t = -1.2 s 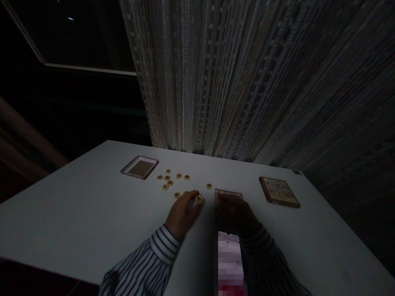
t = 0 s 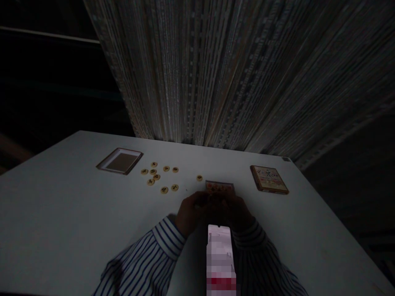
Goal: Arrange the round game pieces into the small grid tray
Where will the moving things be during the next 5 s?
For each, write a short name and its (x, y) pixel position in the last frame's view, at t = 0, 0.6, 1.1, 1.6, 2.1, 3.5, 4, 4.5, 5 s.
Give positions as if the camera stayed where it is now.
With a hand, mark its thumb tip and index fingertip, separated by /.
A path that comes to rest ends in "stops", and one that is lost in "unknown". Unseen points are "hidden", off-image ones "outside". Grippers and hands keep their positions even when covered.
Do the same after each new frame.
left hand: (211, 205)/(211, 196) (208, 199)/(212, 197) (203, 197)/(206, 196) (206, 199)/(207, 197) (206, 200)/(207, 198) (206, 200)/(207, 198) (205, 200)/(207, 197) (203, 202)/(205, 201) (203, 202)/(204, 201)
right hand: (215, 200)/(210, 195) (214, 203)/(209, 195) (221, 200)/(218, 195) (221, 199)/(220, 196) (221, 201)/(219, 196) (220, 201)/(216, 198) (225, 195)/(221, 192) (230, 190)/(225, 187) (229, 190)/(223, 187)

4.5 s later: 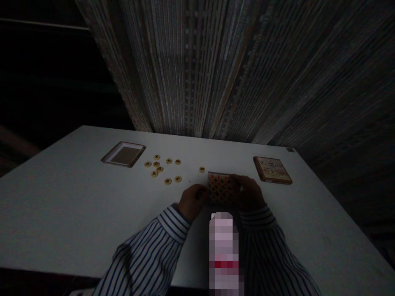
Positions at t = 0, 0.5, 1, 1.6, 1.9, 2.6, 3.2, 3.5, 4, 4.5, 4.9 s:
round wooden chess piece: (154, 174) (154, 174) (154, 174) (152, 175) (152, 175) (156, 174) (155, 173) (154, 172) (162, 177) (174, 177) (183, 179)
left hand: (206, 192)/(208, 191) (206, 192)/(207, 192) (194, 188)/(195, 185) (153, 175)/(154, 175) (149, 176)/(149, 173) (156, 176)/(156, 170) (155, 176)/(155, 168) (154, 176)/(153, 168) (163, 179)/(161, 171) (176, 180)/(174, 171) (183, 183)/(182, 174)
right hand: (233, 181)/(228, 178) (231, 181)/(226, 178) (221, 176)/(217, 174) (189, 171)/(185, 167) (179, 173)/(177, 170) (175, 178)/(173, 175) (177, 177)/(176, 172) (181, 175)/(178, 170) (192, 177)/(188, 170) (204, 183)/(200, 175) (211, 184)/(207, 182)

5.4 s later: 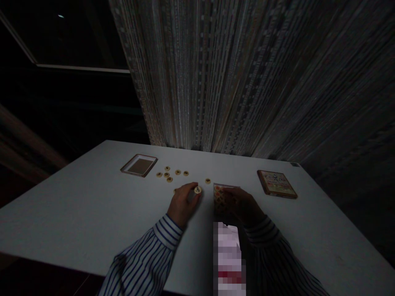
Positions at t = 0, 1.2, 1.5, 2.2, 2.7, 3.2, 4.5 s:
round wooden chess piece: (197, 190) (218, 191) hidden hidden hidden hidden hidden
left hand: (198, 194)/(198, 185) (217, 195)/(219, 186) (218, 200)/(219, 190) (223, 203)/(226, 196) (222, 199)/(224, 194) (217, 196)/(219, 194) (214, 195)/(214, 193)
right hand: (225, 194)/(220, 192) (237, 196)/(231, 192) (235, 196)/(229, 193) (230, 199)/(226, 195) (227, 203)/(223, 195) (235, 201)/(231, 195) (235, 204)/(234, 198)

